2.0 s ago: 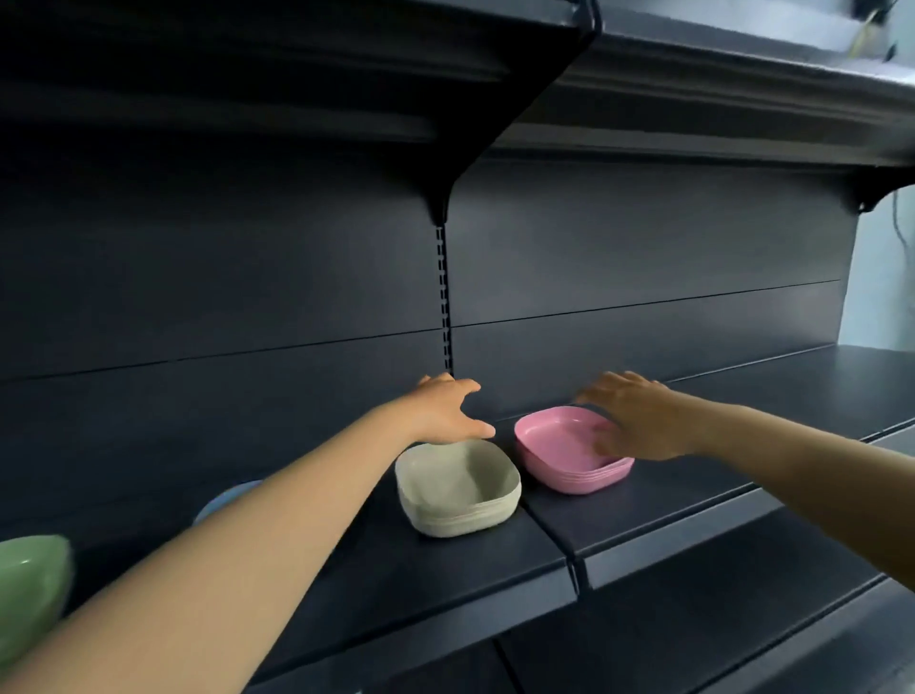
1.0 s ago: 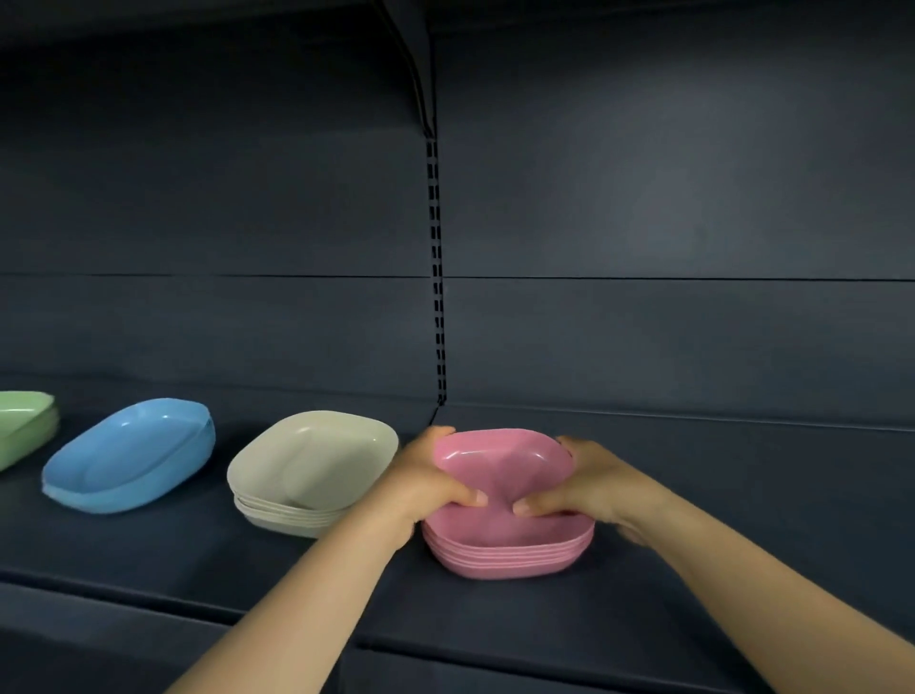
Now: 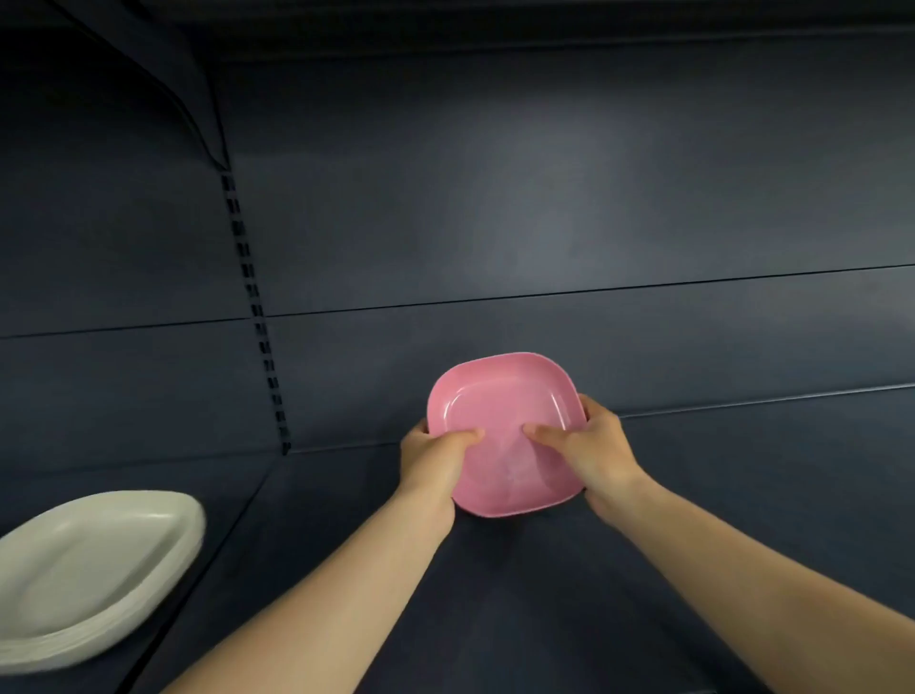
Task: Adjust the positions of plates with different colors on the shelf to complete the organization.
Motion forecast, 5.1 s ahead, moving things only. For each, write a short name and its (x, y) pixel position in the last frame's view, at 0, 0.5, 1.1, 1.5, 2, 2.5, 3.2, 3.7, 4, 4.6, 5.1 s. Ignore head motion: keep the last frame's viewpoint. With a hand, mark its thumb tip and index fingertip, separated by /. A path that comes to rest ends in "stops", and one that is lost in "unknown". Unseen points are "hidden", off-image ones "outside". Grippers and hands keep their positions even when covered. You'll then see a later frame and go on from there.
stack of pink plates: (506, 435) (809, 400) (870, 395) (867, 400) (868, 400) (894, 391) stops
stack of cream plates: (86, 578) (86, 578) (86, 578) (86, 578) (86, 578) (86, 578) (86, 578) (86, 578) (86, 578) (83, 581) (279, 497)
left hand: (482, 431)/(462, 417) (779, 402)/(739, 392) (840, 398)/(795, 388) (832, 406)/(795, 394) (832, 409)/(798, 393) (852, 378)/(809, 376) (533, 425)/(511, 384) (192, 488)/(201, 444) (113, 517)/(124, 473) (95, 574)/(105, 516) (283, 479)/(267, 431)
right hand: (519, 428)/(542, 402) (826, 396)/(822, 376) (887, 399)/(879, 384) (887, 405)/(873, 391) (893, 409)/(867, 390) (901, 376)/(905, 367) (636, 441)/(601, 364) (321, 503)/(327, 413) (176, 526)/(221, 447) (127, 593)/(173, 514) (330, 494)/(360, 453)

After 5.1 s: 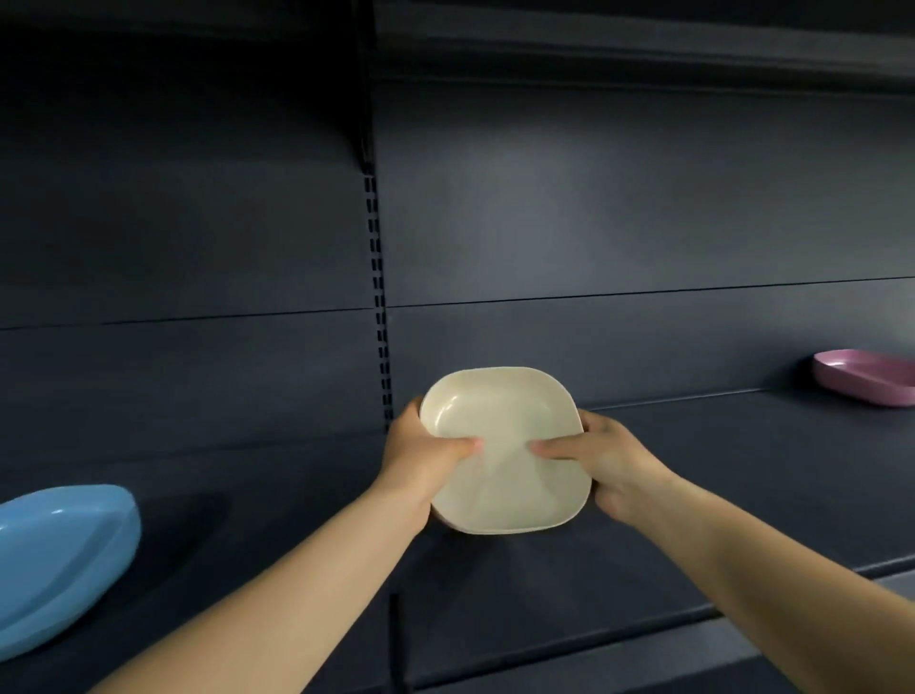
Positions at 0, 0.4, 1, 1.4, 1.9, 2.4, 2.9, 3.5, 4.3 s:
stack of cream plates: (505, 449) (771, 418) (796, 392) (796, 389) (794, 392) (786, 393) (798, 393) stops
left hand: (483, 439)/(456, 401) (736, 413)/(690, 393) (758, 397)/(728, 385) (757, 394)/(748, 365) (761, 396)/(743, 368) (765, 391)/(731, 367) (687, 380)/(656, 359) (156, 557)/(159, 479) outside
right hand: (525, 450)/(529, 421) (776, 419)/(782, 395) (808, 400)/(799, 388) (796, 390)/(785, 359) (802, 395)/(796, 373) (795, 390)/(788, 368) (756, 380)/(731, 338) (315, 525)/(308, 425) outside

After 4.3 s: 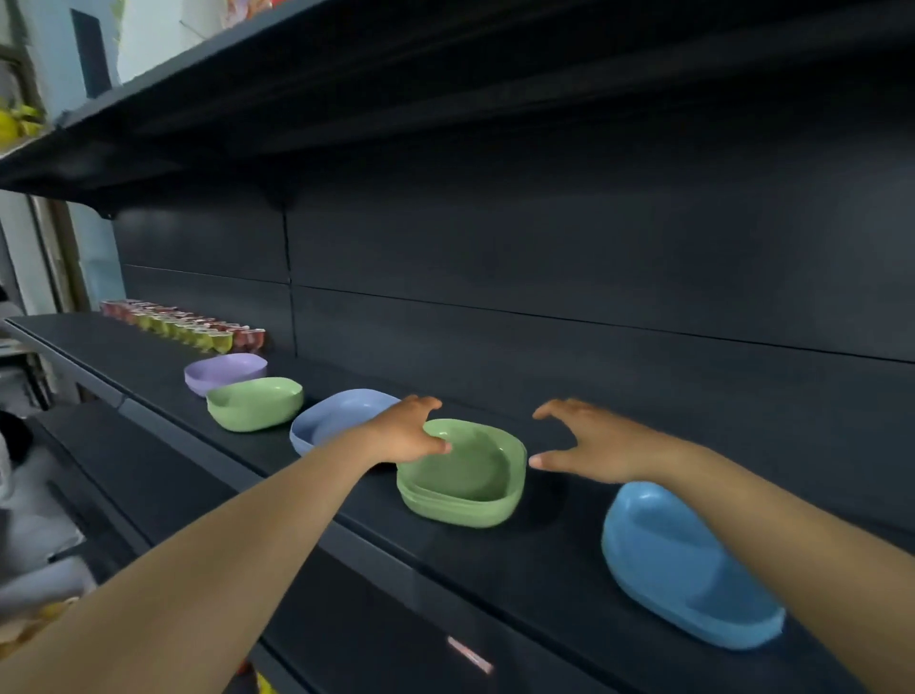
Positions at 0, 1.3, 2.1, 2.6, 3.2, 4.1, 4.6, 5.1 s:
stack of green plates: (462, 472) (547, 444) hidden outside outside outside stops
left hand: (452, 446)/(438, 398) (520, 449)/(518, 400) outside outside outside outside (745, 546)/(720, 463) (420, 401)/(424, 360)
right hand: (526, 459)/(527, 410) (572, 450)/(605, 393) unknown

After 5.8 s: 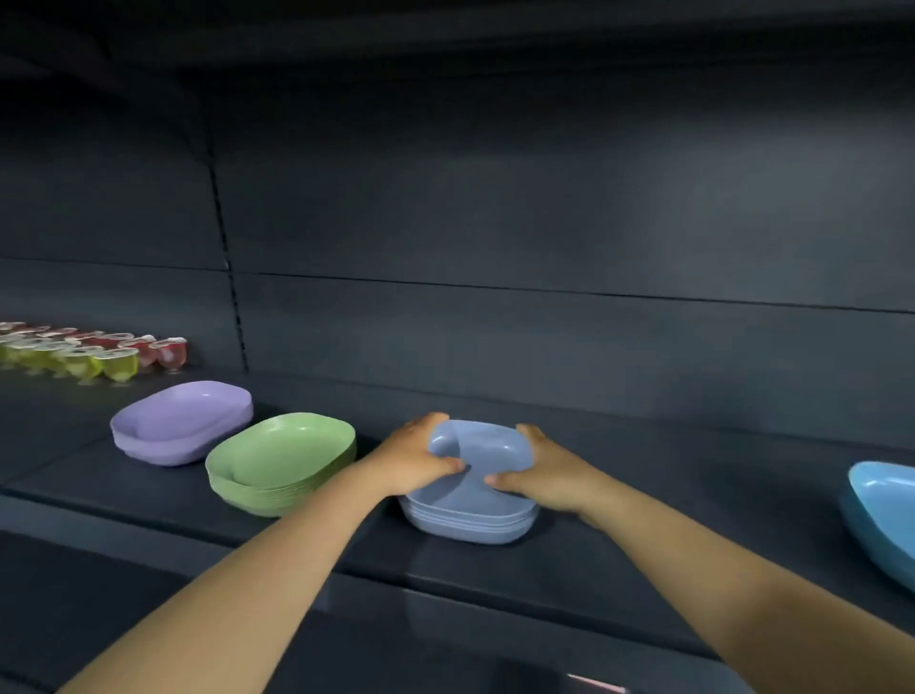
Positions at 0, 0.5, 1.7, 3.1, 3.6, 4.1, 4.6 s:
stack of periwinkle plates: (470, 481) (487, 472) outside outside outside stops
stack of bright blue plates: (884, 518) (884, 518) (884, 518) (884, 518) (884, 518) (884, 518) outside
left hand: (462, 461)/(450, 441) (473, 464)/(454, 450) outside outside outside outside/(882, 408) (904, 529)/(867, 484)
right hand: (486, 477)/(510, 429) (511, 494)/(523, 456) outside outside outside outside outside

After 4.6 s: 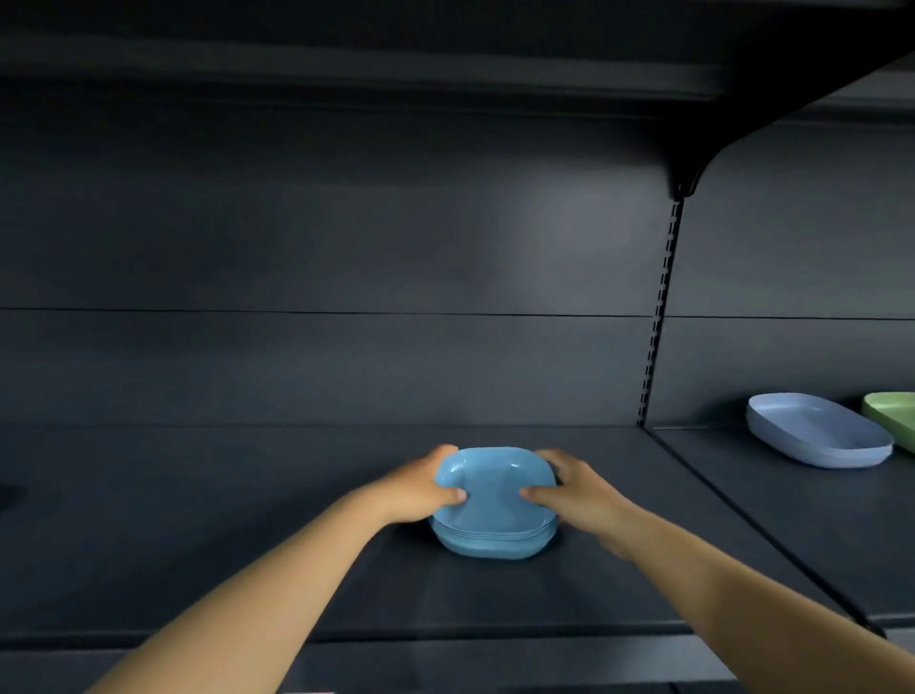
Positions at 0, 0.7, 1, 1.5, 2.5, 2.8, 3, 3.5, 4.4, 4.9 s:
stack of bright blue plates: (493, 501) (705, 472) (888, 489) outside stops
stack of green plates: hidden hidden hidden hidden outside outside outside outside outside (304, 611)
left hand: (466, 491)/(464, 459) (674, 464)/(664, 423) (856, 473)/(827, 444) outside/(887, 484) (488, 518)/(462, 450) (218, 523)/(228, 450) (63, 502)/(87, 440) outside outside (312, 607)/(304, 539)
right hand: (521, 493)/(520, 469) (736, 469)/(736, 435) outside/(910, 450) outside (594, 525)/(588, 431) (357, 555)/(391, 438) (215, 519)/(263, 421) outside/(52, 398) outside (357, 624)/(388, 565)

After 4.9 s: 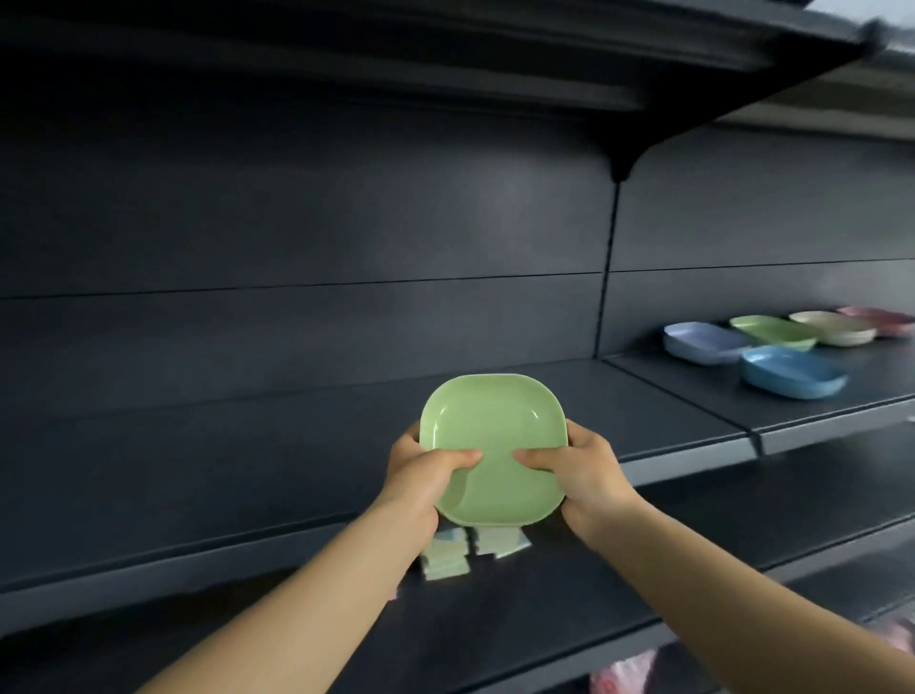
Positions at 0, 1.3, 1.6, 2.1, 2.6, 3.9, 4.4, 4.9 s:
stack of green plates: (493, 449) outside (889, 355) (860, 364) (901, 356) hidden hidden hidden
left hand: (485, 455)/(460, 422) outside/(877, 352) (880, 359)/(843, 356) (850, 368)/(817, 365) (838, 327)/(807, 310) (87, 420)/(71, 371) outside outside
right hand: (514, 460)/(518, 428) outside (884, 353)/(882, 351) (851, 362)/(845, 364) (857, 333)/(841, 300) (181, 415)/(174, 354) outside outside

